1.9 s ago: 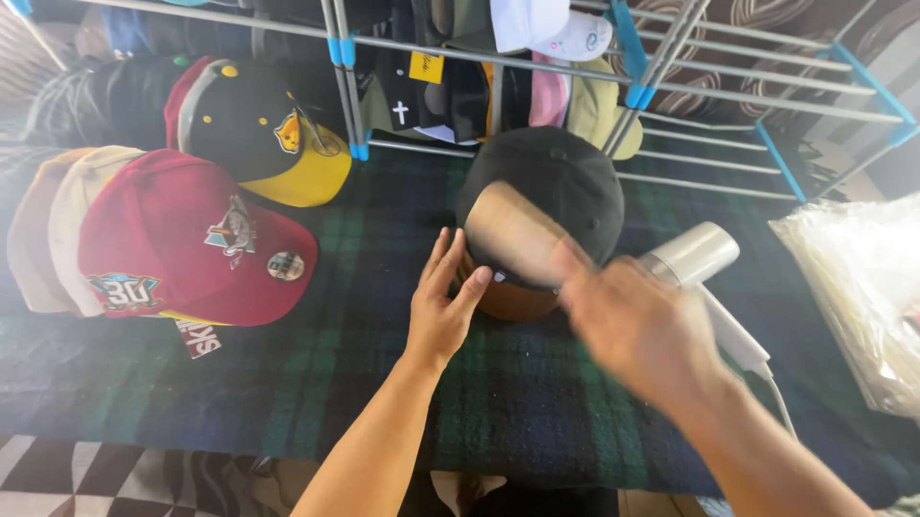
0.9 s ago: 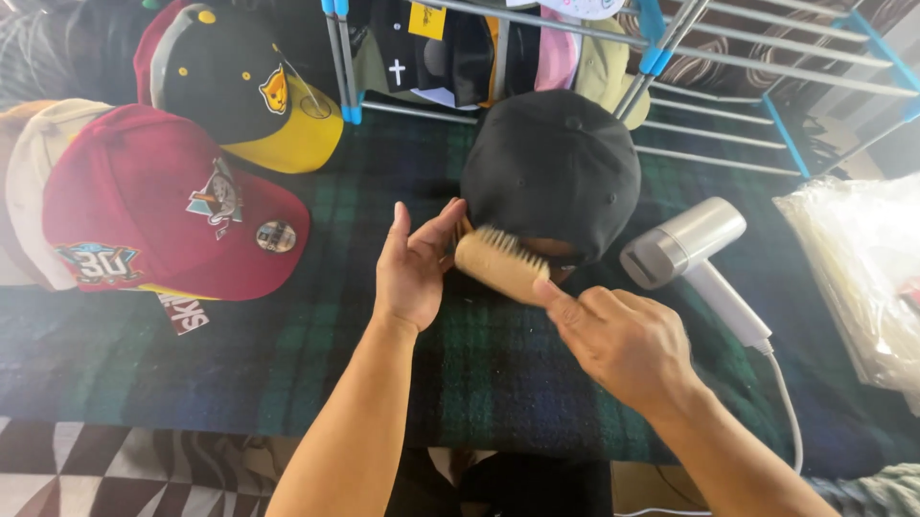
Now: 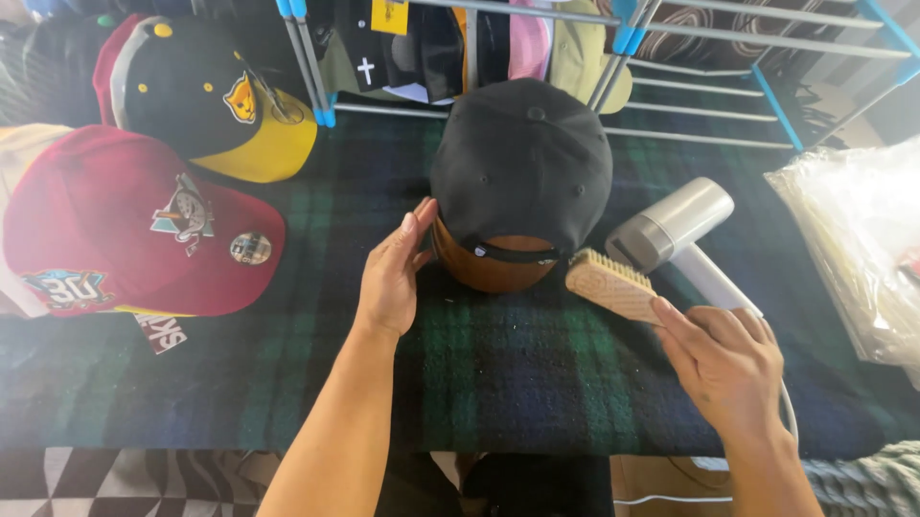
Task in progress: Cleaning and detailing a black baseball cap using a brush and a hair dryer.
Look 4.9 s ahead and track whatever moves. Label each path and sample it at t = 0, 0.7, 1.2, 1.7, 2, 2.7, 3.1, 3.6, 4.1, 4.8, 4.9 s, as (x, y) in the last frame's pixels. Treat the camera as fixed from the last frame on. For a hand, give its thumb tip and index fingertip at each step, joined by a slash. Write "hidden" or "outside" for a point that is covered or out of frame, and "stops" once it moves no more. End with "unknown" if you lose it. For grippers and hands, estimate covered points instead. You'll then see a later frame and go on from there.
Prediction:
wooden bristle brush: (640, 303) (582, 298) (704, 241) (662, 240) (616, 258) (625, 128) (621, 147) (601, 248) (657, 237) (526, 115) (491, 108)
left hand: (408, 219)/(431, 205) (410, 216)/(432, 201) (413, 217)/(429, 201) (416, 220)/(431, 205) (413, 222)/(429, 209) (417, 223)/(432, 209) (452, 245)/(437, 205) (455, 248)/(443, 212) (492, 284)/(494, 254) (499, 120)/(499, 92) (459, 133)/(464, 114)
right hand: (652, 322)/(648, 310) (621, 299)/(610, 306) (684, 289)/(713, 240) (640, 275)/(662, 233) (604, 295)/(627, 258) (647, 164)/(636, 143) (662, 186)/(656, 167) (611, 277)/(615, 252) (639, 298)/(667, 266) (613, 182)/(620, 155) (612, 190)/(618, 163)

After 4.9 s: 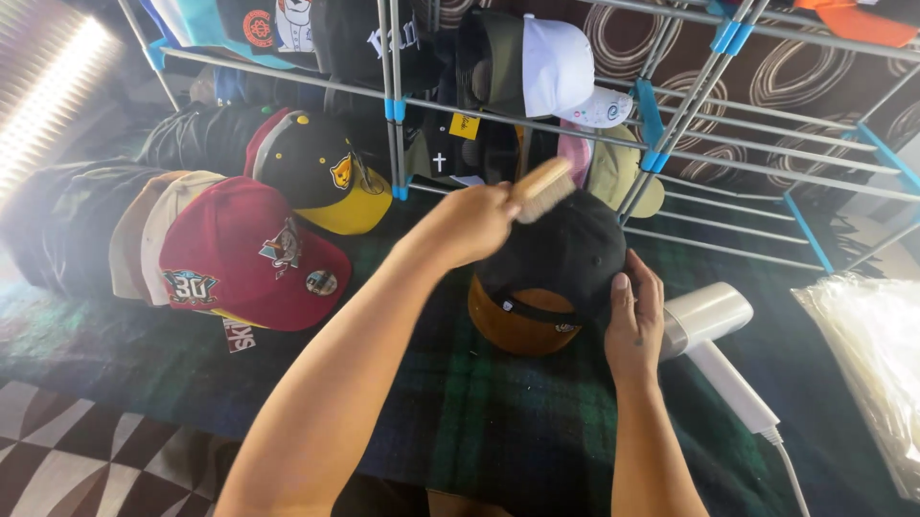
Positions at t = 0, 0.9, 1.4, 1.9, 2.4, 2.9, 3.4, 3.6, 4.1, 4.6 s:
wooden bristle brush: (526, 200) (488, 287) (475, 309) (535, 224) (551, 254) (496, 286) (524, 219) (449, 269) (444, 285) (482, 188)
left hand: (498, 215)/(506, 202) (489, 325)/(466, 282) (490, 343)/(459, 304) (514, 254)/(535, 210) (518, 294)/(530, 248) (492, 325)/(474, 276) (507, 250)/(519, 207) (443, 282)/(442, 255) (439, 313)/(434, 276) (464, 215)/(474, 209)
right hand: (622, 276)/(631, 255) (615, 286)/(640, 257) (606, 286)/(636, 255) (599, 280)/(638, 247) (598, 282)/(636, 250) (593, 282)/(631, 252) (580, 278)/(618, 243) stops

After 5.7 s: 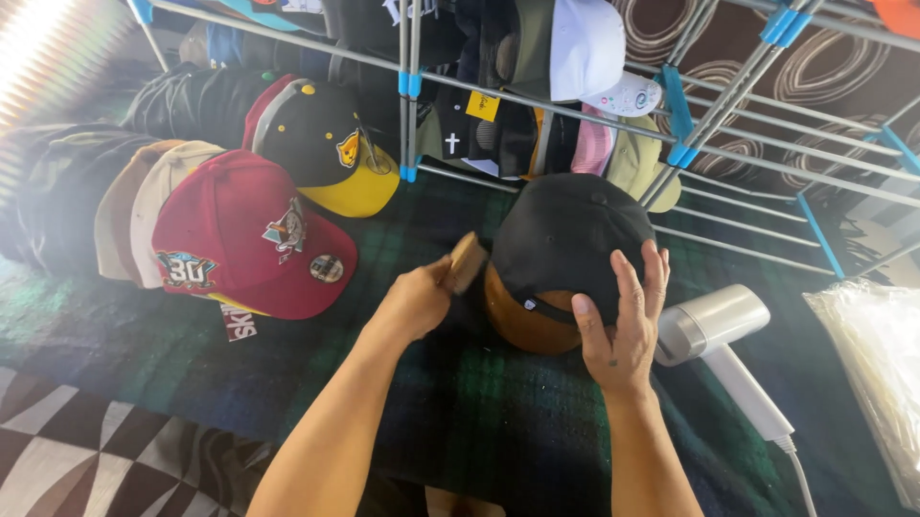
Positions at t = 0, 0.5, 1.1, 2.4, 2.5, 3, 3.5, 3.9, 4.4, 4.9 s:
wooden bristle brush: (456, 270) (468, 272) (497, 304) (594, 321) (599, 331) (697, 224) (666, 235) (624, 277) (640, 346) (640, 255)
left hand: (449, 276)/(452, 254) (467, 292)/(458, 256) (501, 347)/(479, 296) (626, 366)/(598, 288) (612, 359)/(612, 326) (521, 274)/(489, 227) (531, 310)/(506, 244) (535, 311)/(508, 247) stops
right hand: (576, 294)/(619, 253) (577, 294)/(620, 253) (583, 300)/(615, 258) (624, 327)/(602, 322) (630, 307)/(614, 306) (703, 266)/(712, 242) (609, 365)/(614, 369) (636, 324)/(652, 280) (628, 377)/(645, 350) (665, 299)/(669, 264)

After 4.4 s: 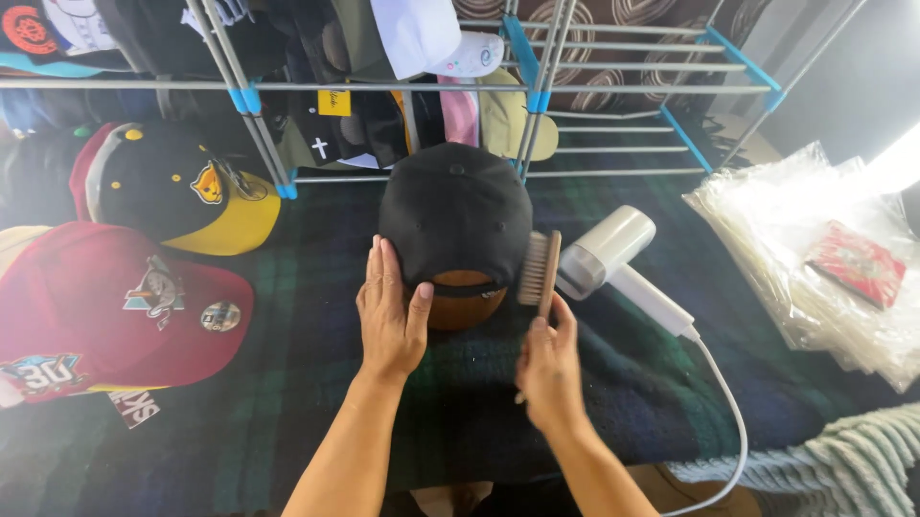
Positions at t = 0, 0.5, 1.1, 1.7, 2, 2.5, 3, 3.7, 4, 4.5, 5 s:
wooden bristle brush: (543, 290) (507, 207) (551, 193) (560, 263) (546, 303) (560, 279) (569, 191) (564, 208) (421, 300) (443, 333) (637, 360)
left hand: (427, 284)/(388, 239) (431, 286)/(389, 241) (431, 284)/(391, 240) (429, 284)/(389, 240) (425, 286)/(389, 242) (428, 286)/(389, 243) (430, 283)/(391, 240) (424, 288)/(387, 242) (369, 286)/(369, 241) (362, 271)/(370, 240) (390, 282)/(389, 251)
right hand: (538, 323)/(550, 291) (539, 242)/(536, 208) (557, 228)/(547, 216) (548, 309)/(574, 272) (536, 334)/(564, 301) (551, 306)/(569, 274) (581, 216)/(573, 200) (585, 236)/(579, 212) (481, 308)/(462, 282) (495, 352)/(479, 312) (671, 386)/(657, 358)

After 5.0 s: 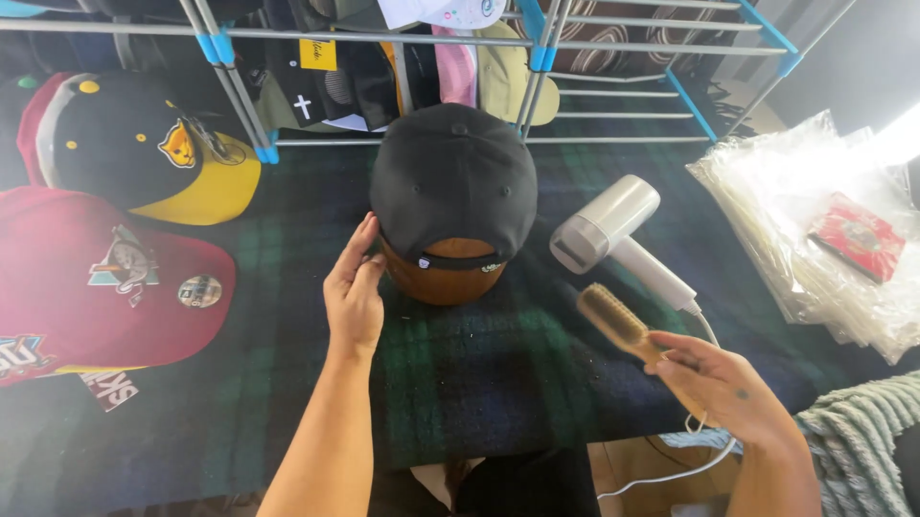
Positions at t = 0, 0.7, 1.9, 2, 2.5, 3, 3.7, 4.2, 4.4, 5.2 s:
white hair dryer: (612, 234) (614, 231) outside (16, 167) (331, 60) (361, 40) (289, 179) (287, 239) (230, 163) (323, 97)
left hand: (377, 257)/(376, 224) (384, 257)/(376, 216) (145, 309)/(180, 302) (112, 249)/(122, 264) (326, 108)/(299, 100) (327, 79)/(309, 71) (296, 212)/(297, 229) (297, 269)/(297, 288) (268, 217)/(258, 245) (294, 120)/(270, 118)
right hand: (665, 361)/(650, 334) (627, 281)/(631, 254) (378, 359)/(372, 286) (464, 206)/(463, 177) (517, 150)/(513, 130) (524, 144)/(513, 128) (505, 160)/(503, 129) (494, 172)/(500, 133) (498, 175)/(503, 132) (516, 168)/(517, 138)

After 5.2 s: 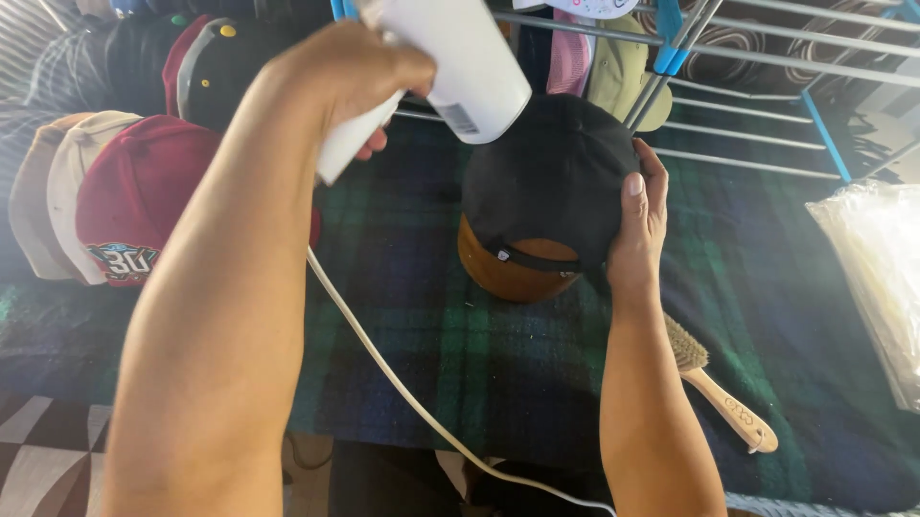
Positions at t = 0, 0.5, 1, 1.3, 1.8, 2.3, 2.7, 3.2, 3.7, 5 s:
white hair dryer: (448, 69) (378, 219) (552, 77) (573, 74) (445, 193) (407, 248) (400, 258) (370, 259) (405, 258) (469, 35)
left hand: (420, 88)/(394, 83) (386, 244)/(379, 262) (494, 128)/(465, 98) (517, 123)/(498, 106) (458, 241)/(430, 233) (434, 286)/(432, 298) (423, 282)/(423, 305) (409, 289)/(402, 302) (435, 282)/(431, 297) (446, 73)/(424, 40)
right hand: (633, 174)/(634, 142) (619, 186)/(639, 139) (646, 183)/(641, 141) (652, 169)/(638, 139) (639, 169)/(635, 137) (637, 168)/(632, 134) (639, 168)/(633, 132) (635, 172)/(635, 133) (636, 168)/(636, 130) (641, 167)/(635, 141)

